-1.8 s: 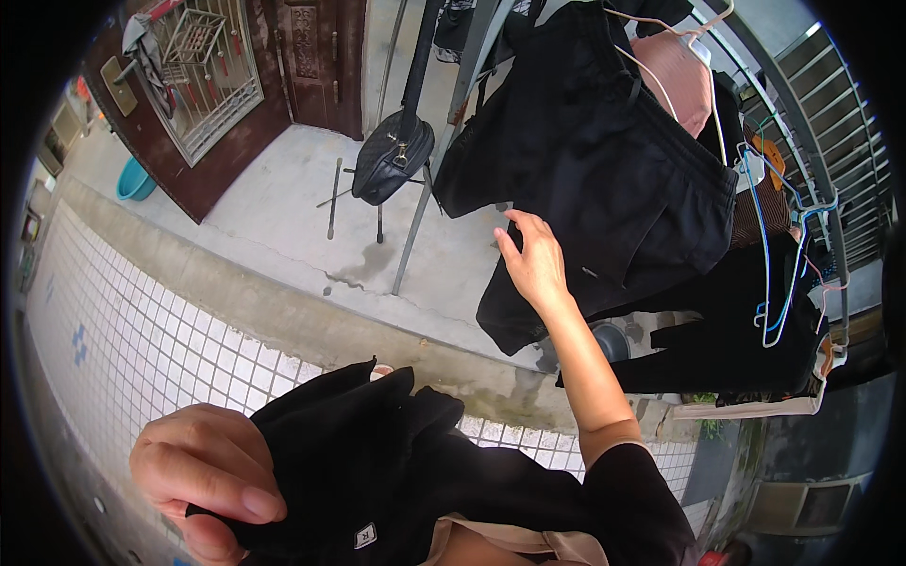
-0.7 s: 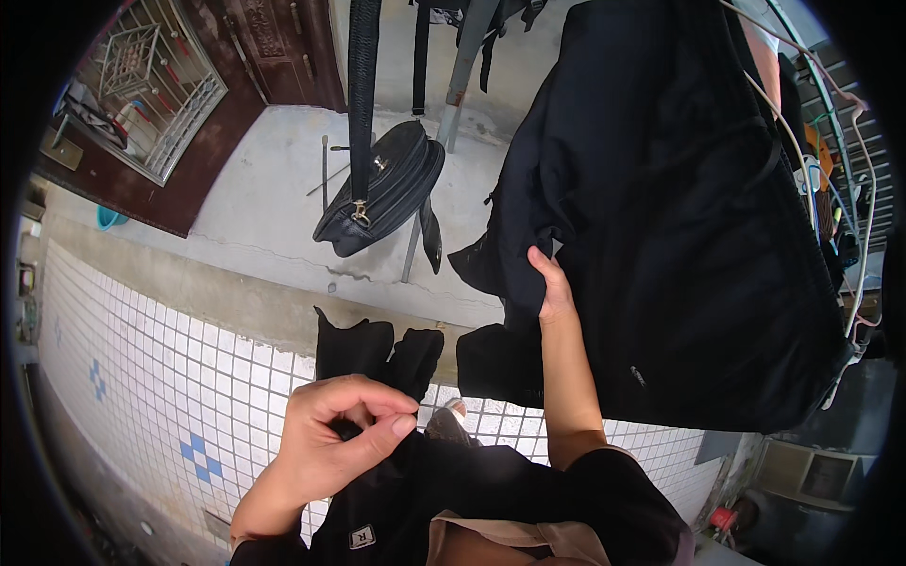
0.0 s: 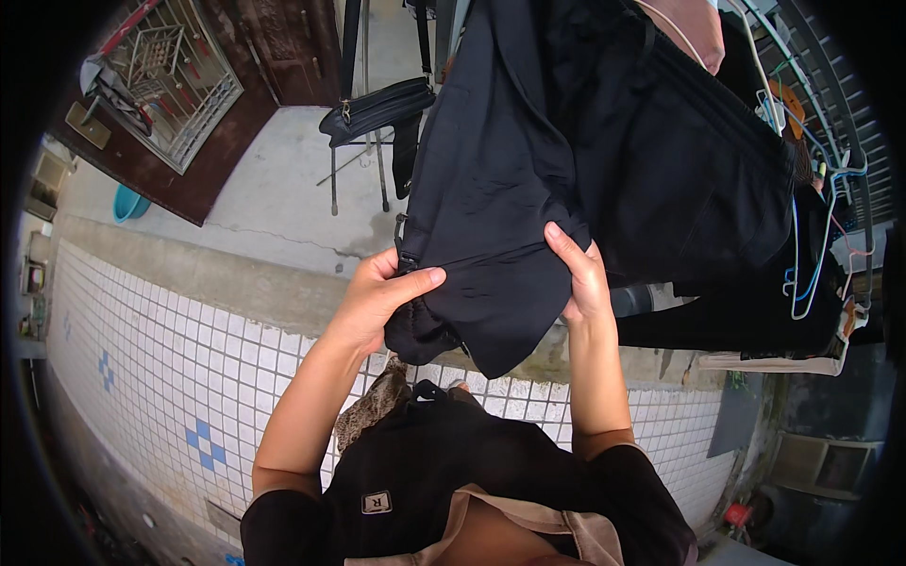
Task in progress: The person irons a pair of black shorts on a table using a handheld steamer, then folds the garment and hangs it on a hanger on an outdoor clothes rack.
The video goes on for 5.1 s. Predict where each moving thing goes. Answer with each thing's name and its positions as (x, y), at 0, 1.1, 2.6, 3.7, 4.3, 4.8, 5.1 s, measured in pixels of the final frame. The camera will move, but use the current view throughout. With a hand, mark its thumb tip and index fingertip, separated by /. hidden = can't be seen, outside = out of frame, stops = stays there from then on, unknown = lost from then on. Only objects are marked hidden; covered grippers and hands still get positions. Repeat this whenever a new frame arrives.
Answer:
black drawstring shorts: (418, 344) (413, 415) (506, 508) (484, 537) (510, 444) (491, 413) (473, 423)
black Nike track pants: (566, 163) (552, 203) (642, 365) (665, 451) (651, 407) (625, 325) (651, 324)
left hand: (441, 271)/(440, 258) (427, 347)/(435, 334) (555, 456)/(544, 441) (536, 556)/(562, 539) (398, 436)/(395, 402) (341, 430)/(337, 397) (323, 419)/(321, 387)
right hand: (550, 223)/(535, 214) (553, 206)/(540, 205) (576, 444)/(574, 441) (585, 481)/(603, 484) outside (431, 491)/(424, 488) outside

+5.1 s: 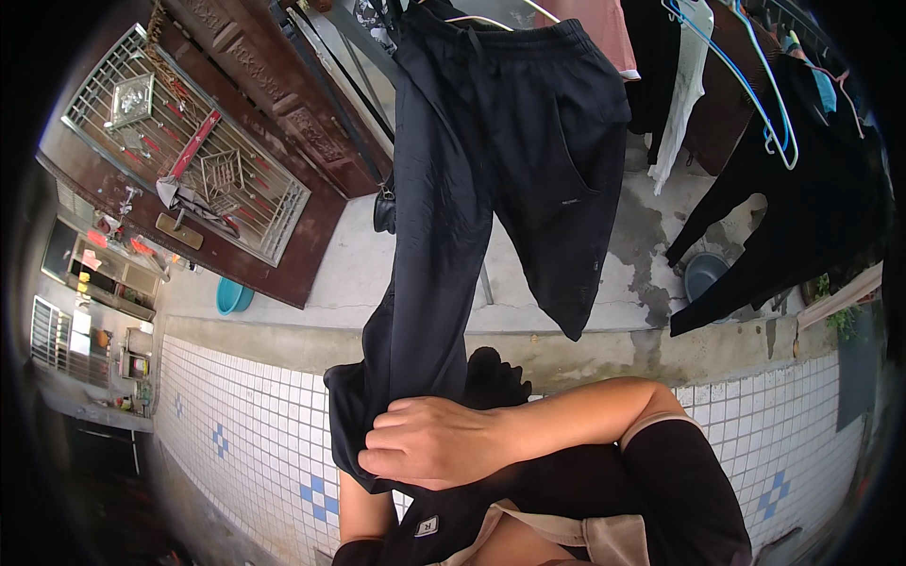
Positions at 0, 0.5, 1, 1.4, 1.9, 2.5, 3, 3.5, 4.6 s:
black drawstring shorts: (495, 379) (484, 381) (477, 378) (468, 382) (466, 386) (468, 394) (488, 420) (457, 468) (321, 531)
black Nike track pants: (474, 191) (459, 187) (473, 184) (451, 182) (425, 197) (447, 191) (489, 200) (502, 190) (518, 183)
left hand: (363, 369)/(365, 350) (359, 370)/(363, 353) (351, 370)/(357, 356) (364, 379)/(371, 366) (384, 382)/(393, 370) (362, 399)/(373, 388) (372, 426)/(382, 415) (388, 469)/(407, 470) (268, 501)/(293, 502)
right hand: (387, 471)/(377, 461) (447, 303)/(451, 311) (472, 229)/(465, 234) (471, 232)/(452, 238) (441, 208)/(438, 216) (472, 195)/(463, 204) (507, 220)/(505, 220) (525, 223)/(525, 225) (584, 390)/(583, 385)

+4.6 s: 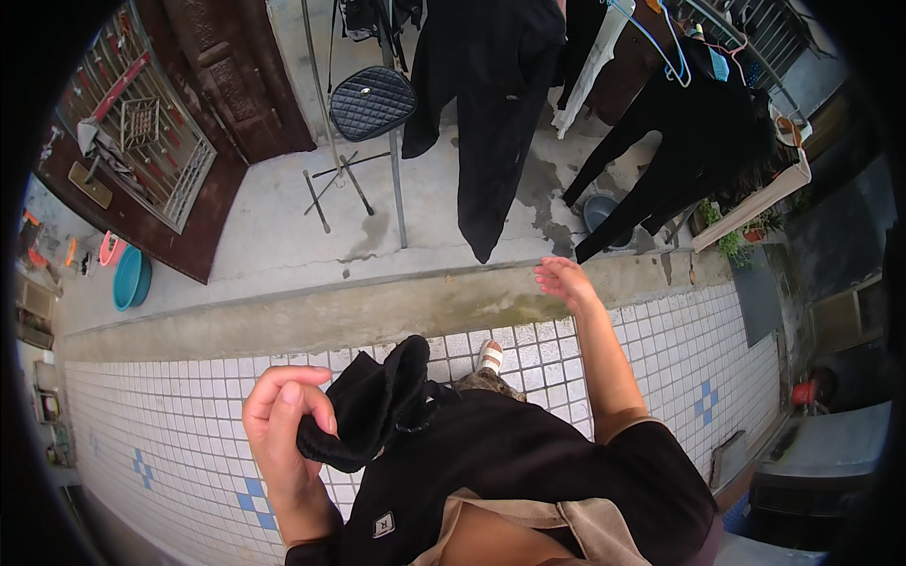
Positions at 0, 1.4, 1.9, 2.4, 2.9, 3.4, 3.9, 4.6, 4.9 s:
black drawstring shorts: (375, 403) (432, 426) (653, 341) (721, 309) (715, 263) (694, 207) (679, 181) (740, 192) (686, 197)
left hand: (283, 377)/(316, 377) (270, 479)/(329, 448) (693, 366)/(692, 337) (704, 341)/(692, 295) (642, 253)/(637, 244) (661, 136)/(653, 133) (640, 88)/(631, 83) (713, 97)/(715, 81) (660, 97)/(647, 81)
right hand: (546, 260)/(542, 261) (480, 389)/(469, 375) (639, 349)/(634, 329) (730, 296)/(732, 272) (753, 227)/(753, 211) (737, 166)/(738, 160) (732, 142)/(726, 136) (786, 162)/(795, 150) (760, 138)/(754, 120)

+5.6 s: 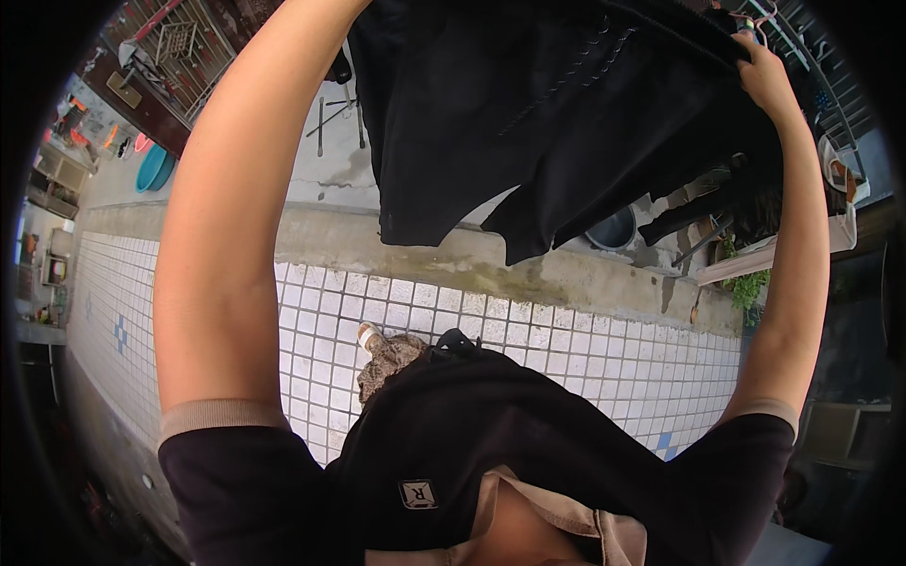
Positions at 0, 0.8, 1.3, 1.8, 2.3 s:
black drawstring shorts: (524, 113) (552, 87) (492, 63) (420, 32) (442, 54)
white wire hanger: hidden outside outside outside (634, 5)
right hand: (741, 61)/(732, 33) (704, 81)/(690, 61) outside outside (757, 99)/(753, 87)

